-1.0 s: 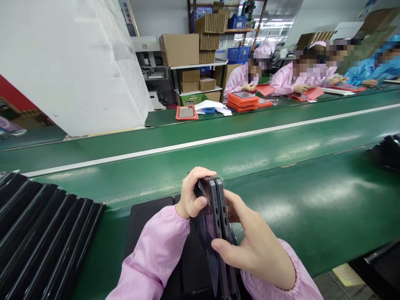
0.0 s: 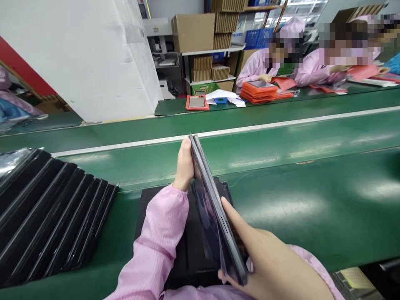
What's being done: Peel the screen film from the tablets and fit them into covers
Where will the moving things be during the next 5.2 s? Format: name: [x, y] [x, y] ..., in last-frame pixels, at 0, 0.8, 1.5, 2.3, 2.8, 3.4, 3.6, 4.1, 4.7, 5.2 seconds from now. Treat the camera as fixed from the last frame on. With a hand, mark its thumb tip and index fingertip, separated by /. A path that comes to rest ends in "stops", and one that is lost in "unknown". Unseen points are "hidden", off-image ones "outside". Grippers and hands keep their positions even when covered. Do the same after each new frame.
grey tablet with clear film: [219, 208] [210, 190] [206, 193] [213, 203] [216, 208] [222, 217] [224, 219] [228, 220] [227, 214] [231, 203]
grey tablet with film and white label: [209, 212] [199, 192] [197, 195] [203, 205] [206, 210] [212, 217] [213, 218] [217, 215] [210, 214] [210, 204]
left hand: [185, 137]/[193, 144] [186, 143]/[192, 147] [186, 144]/[193, 146] [196, 153]/[204, 147] [201, 160]/[209, 151] [208, 170]/[218, 159] [209, 171]/[219, 161] [203, 167]/[209, 157] [181, 153]/[194, 166] [202, 153]/[204, 168]
right hand: [229, 258]/[218, 193] [220, 239]/[198, 184] [219, 255]/[199, 187] [219, 227]/[208, 205] [221, 225]/[207, 205] [226, 226]/[210, 206] [229, 228]/[212, 211] [213, 218]/[209, 195] [210, 245]/[201, 235] [210, 238]/[213, 227]

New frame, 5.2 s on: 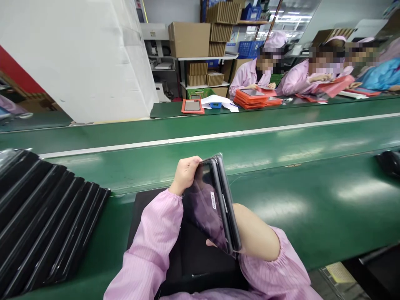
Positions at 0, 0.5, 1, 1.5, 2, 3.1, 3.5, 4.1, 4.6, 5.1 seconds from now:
grey tablet with clear film: [226, 204] [229, 203] [233, 196] [233, 196] [233, 198] [220, 223] [226, 220] [216, 212] [190, 209] [190, 204]
grey tablet with film and white label: [206, 206] [208, 203] [209, 197] [210, 197] [209, 199] [206, 222] [210, 216] [203, 218] [182, 214] [181, 208]
left hand: [199, 156]/[201, 171] [200, 155]/[199, 171] [202, 155]/[196, 170] [202, 155]/[196, 170] [201, 155]/[197, 171] [197, 156]/[211, 173] [194, 159]/[199, 160] [176, 146]/[188, 161] [157, 142]/[179, 161] [164, 142]/[180, 160]
right hand: [206, 239]/[209, 229] [207, 237]/[214, 230] [213, 236]/[215, 217] [213, 237]/[217, 222] [212, 238]/[216, 225] [208, 232]/[215, 175] [211, 234]/[222, 181] [206, 264]/[216, 198] [204, 264]/[193, 238] [197, 221]/[196, 223]

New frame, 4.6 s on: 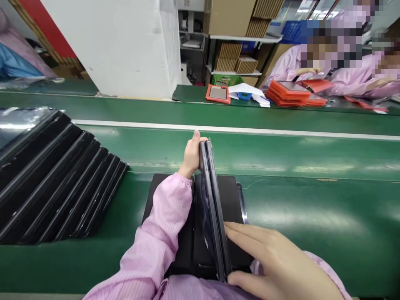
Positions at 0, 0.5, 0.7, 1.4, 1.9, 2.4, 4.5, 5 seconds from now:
grey tablet with clear film: [219, 208] [218, 203] [218, 201] [218, 203] [221, 207] [226, 205] [267, 246] [257, 243]
grey tablet with film and white label: [209, 212] [207, 205] [208, 203] [209, 203] [211, 209] [216, 206] [252, 242] [246, 240]
left hand: [193, 127]/[209, 152] [197, 129]/[208, 152] [194, 128]/[209, 151] [199, 129]/[209, 151] [205, 129]/[213, 152] [208, 132]/[222, 150] [269, 225]/[274, 158] [257, 228]/[268, 156]
right hand: [227, 270]/[218, 240] [224, 223]/[222, 224] [227, 219]/[221, 223] [229, 220]/[218, 216] [231, 226]/[218, 211] [234, 217]/[217, 201] [268, 209]/[265, 170] [248, 221]/[261, 169]

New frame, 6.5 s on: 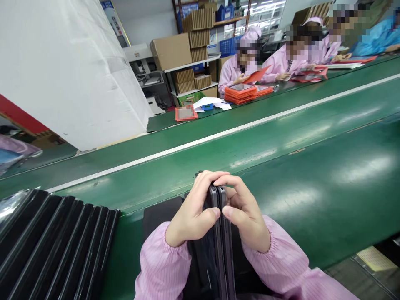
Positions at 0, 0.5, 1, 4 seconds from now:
grey tablet with clear film: [227, 242] [184, 247] [174, 218] hidden
grey tablet with film and white label: [214, 243] [165, 268] hidden hidden
left hand: [224, 207]/[231, 176] [140, 209]/[152, 199] [161, 260]/[168, 225] unknown
right hand: [222, 206]/[217, 187] [196, 216]/[191, 209] [187, 213]/[190, 204] [128, 264]/[134, 266]

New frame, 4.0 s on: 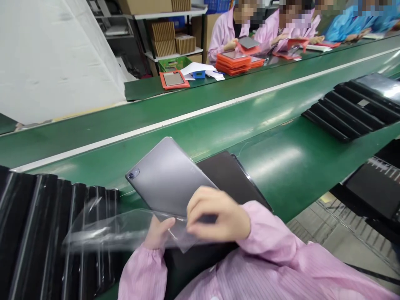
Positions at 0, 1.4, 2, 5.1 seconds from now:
grey tablet with clear film: hidden [180, 195] [185, 195] [220, 190]
right hand: [186, 228]/[190, 230] [204, 182]/[208, 165] [211, 199]/[211, 193] unknown

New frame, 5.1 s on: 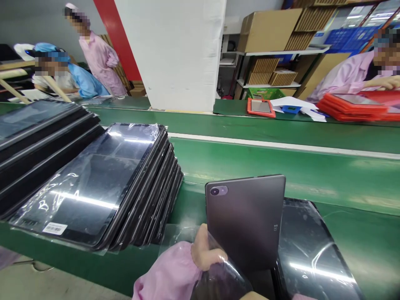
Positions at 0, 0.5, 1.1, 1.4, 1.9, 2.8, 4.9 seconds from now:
grey tablet with film and white label: [245, 229] [248, 231] [242, 234] [284, 253] [227, 240] [234, 253] outside
left hand: [226, 257]/[221, 238] [227, 260]/[219, 230] [218, 238]/[219, 224] [237, 239]/[234, 216] [219, 235]/[214, 222] [222, 243]/[208, 223] [381, 281]/[340, 252]

